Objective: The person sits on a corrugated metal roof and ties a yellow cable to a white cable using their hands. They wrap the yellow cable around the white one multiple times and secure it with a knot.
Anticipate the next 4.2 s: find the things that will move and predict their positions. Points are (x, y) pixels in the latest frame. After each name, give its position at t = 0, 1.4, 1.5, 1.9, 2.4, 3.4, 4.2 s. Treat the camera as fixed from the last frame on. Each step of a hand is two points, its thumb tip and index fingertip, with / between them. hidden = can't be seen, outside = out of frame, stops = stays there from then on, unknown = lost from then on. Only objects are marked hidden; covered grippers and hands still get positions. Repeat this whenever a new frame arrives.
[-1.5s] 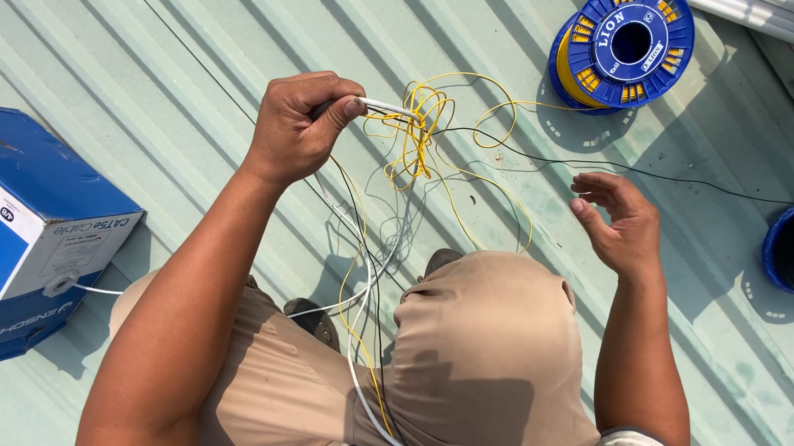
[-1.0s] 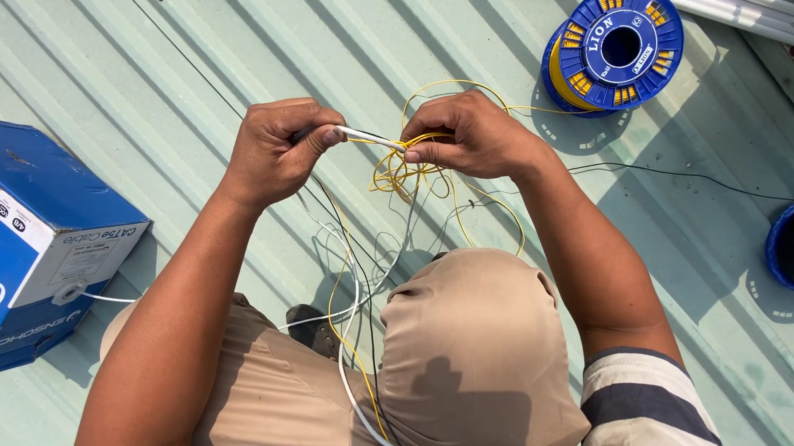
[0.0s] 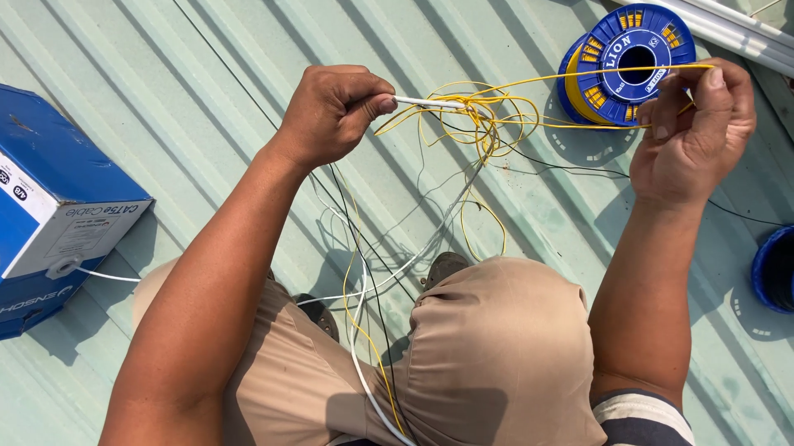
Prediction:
thin yellow cable: (478, 118) (436, 155) (443, 119) (455, 105) (440, 116) (418, 73) (441, 85)
white network cable: (424, 102) (416, 132) (419, 120) (403, 97) (408, 100) (390, 34) (440, 109)
thin black cable: (496, 140) (418, 120) (411, 102) (427, 120) (479, 140) (445, 97) (420, 90)
left hand: (399, 101)/(398, 104) (402, 115)/(407, 120) (404, 115)/(410, 120) (375, 101)/(372, 103) (384, 92)/(388, 101) (350, 34)/(352, 59) (417, 125)/(415, 131)
right hand: (718, 79)/(708, 71) (437, 150)/(437, 115) (454, 117)/(461, 91) (641, 52)/(639, 44) (503, 121)/(517, 127) (511, 152)/(514, 163) (474, 80)/(450, 81)

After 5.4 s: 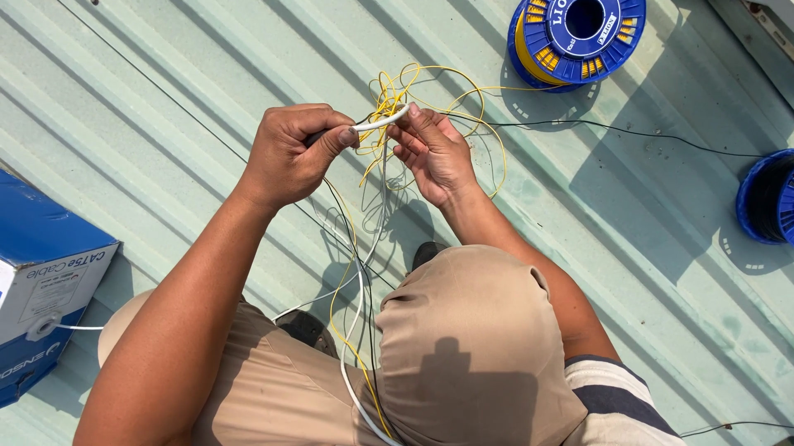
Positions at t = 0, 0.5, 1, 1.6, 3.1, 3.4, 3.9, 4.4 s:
thin yellow cable: (391, 105) (410, 83) (391, 121) (381, 115) (408, 101) (427, 134) (427, 123) (390, 126)
white network cable: (382, 121) (371, 101) (325, 71) (341, 81) (344, 68) (354, 74) (345, 72) (350, 85)
thin black cable: (370, 115) (343, 221) (333, 97) (344, 90) (344, 105) (348, 105) (338, 94) (313, 91)
left hand: (357, 123)/(363, 138) (338, 117)/(340, 130) (268, 66)/(281, 90) (299, 88)/(312, 104) (290, 77)/(295, 92) (289, 73)/(293, 88) (263, 62)/(269, 78) (220, 56)/(230, 65)
right hand: (415, 106)/(418, 111) (422, 102)/(434, 77) (528, 155)/(530, 139) (412, 133)/(421, 118) (447, 90)/(435, 90) (497, 121)/(493, 131) (602, 130)/(582, 140) (693, 195)/(687, 151)

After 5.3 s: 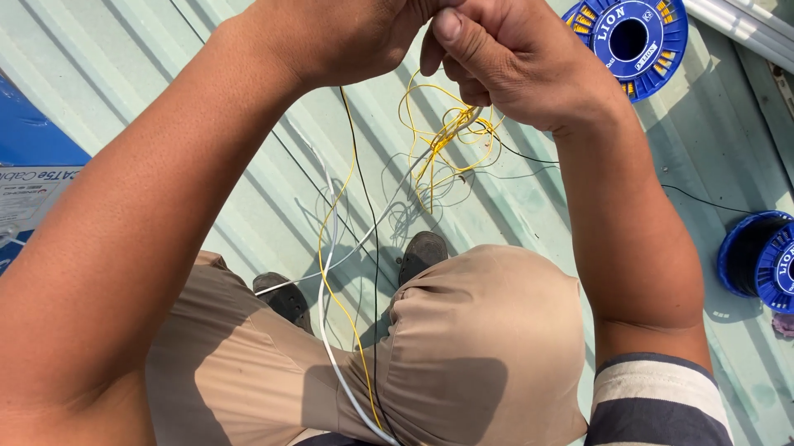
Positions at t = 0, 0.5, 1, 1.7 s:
thin yellow cable: (449, 134) (442, 103) (438, 82) (456, 69)
white network cable: (428, 155) hidden hidden (507, 37)
thin black cable: (509, 149) hidden hidden (502, 84)
left hand: (434, 24)/(436, 49) (430, 107)/(398, 45) (413, 94)/(409, 97) (422, 65)/(459, 30)

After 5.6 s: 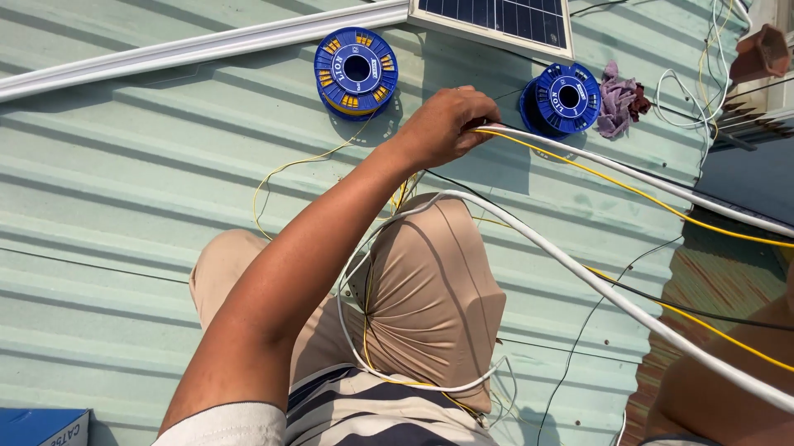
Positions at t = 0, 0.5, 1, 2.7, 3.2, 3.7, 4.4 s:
thin yellow cable: (490, 134) (650, 170) (437, 150) (374, 227) (597, 180) (483, 287) (424, 232)
white network cable: (546, 142) (692, 206) (549, 128) (501, 285) (638, 203) (518, 308) (525, 339)
thin black cable: (595, 156) (721, 214) (539, 138) (620, 292) (647, 218) (487, 302) (477, 240)
left hand: (498, 129)/(498, 128) (671, 162)/(671, 157) (483, 133)/(484, 123) unknown

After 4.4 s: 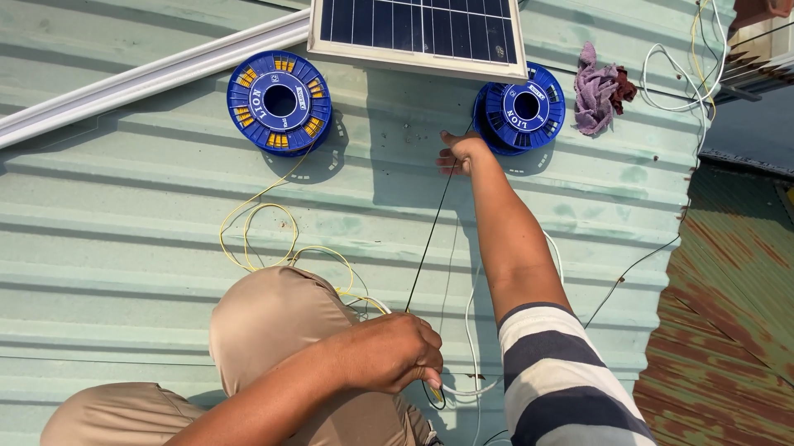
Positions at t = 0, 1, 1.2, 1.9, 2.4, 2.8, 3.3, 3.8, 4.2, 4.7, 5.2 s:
thin yellow cable: (335, 279) (295, 271) (290, 271) (369, 265) (267, 328) (367, 275) (307, 314) (360, 299) (344, 282) (276, 331) (308, 365)
white network cable: (465, 391) (450, 326) (415, 419) (400, 241) (495, 362) (533, 387) (278, 351) (364, 305) (308, 289) (314, 323) (383, 325)
thin black cable: (431, 242) (431, 229) (454, 230) (378, 266) (289, 284) (396, 238) (343, 263) (377, 258) (440, 239) (397, 242) (462, 214)
left hand: (438, 383)/(427, 380) (395, 390)/(411, 401) (391, 400)/(397, 408) (366, 223)/(351, 223) (391, 358)/(385, 350) (396, 335)/(386, 335) (379, 335)/(371, 330) (325, 331)/(339, 324) (160, 341)/(158, 337) (86, 367)/(75, 366) (284, 377)/(305, 365)
right hand: (443, 133)/(447, 148) (510, 44)/(500, 50) (607, 49)/(594, 58) (421, 259)/(416, 166) (606, 367)/(619, 410) outside (369, 301)/(370, 334) (402, 269)/(408, 301) (477, 242)/(486, 268) (414, 261)/(423, 282) (498, 243)/(497, 259)

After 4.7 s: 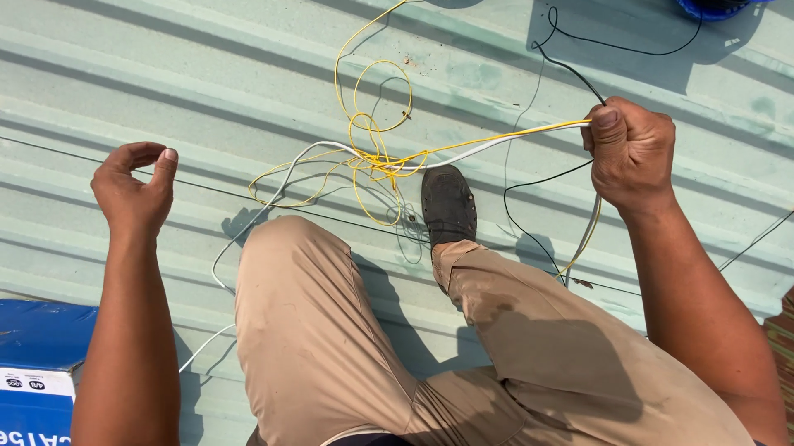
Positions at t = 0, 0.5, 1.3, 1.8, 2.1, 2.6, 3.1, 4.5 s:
thin yellow cable: (382, 164) (423, 209) (330, 172) (307, 175) (282, 156) (297, 200) (294, 196) (296, 137)
white network cable: (428, 165) (503, 187) (378, 176) (372, 204) (355, 190) (360, 211) (338, 191) (363, 167)
thin black cable: (577, 77) (696, 52) (495, 123) (453, 136) (444, 147) (464, 130) (456, 133) (529, 119)
left hand: (169, 156)/(158, 152) (400, 216)/(422, 208) (194, 141)/(176, 142) (288, 145)/(296, 178) (265, 146)/(258, 147) (262, 187)/(244, 121) (294, 202)/(282, 189) (105, 214)/(95, 215)
right hand: (601, 108)/(586, 143) (749, 106)/(708, 134) (516, 170)/(528, 195) (469, 179)/(476, 214) (469, 192)/(477, 224) (492, 164)/(504, 190) (477, 177)/(489, 202) (560, 139)/(566, 168)

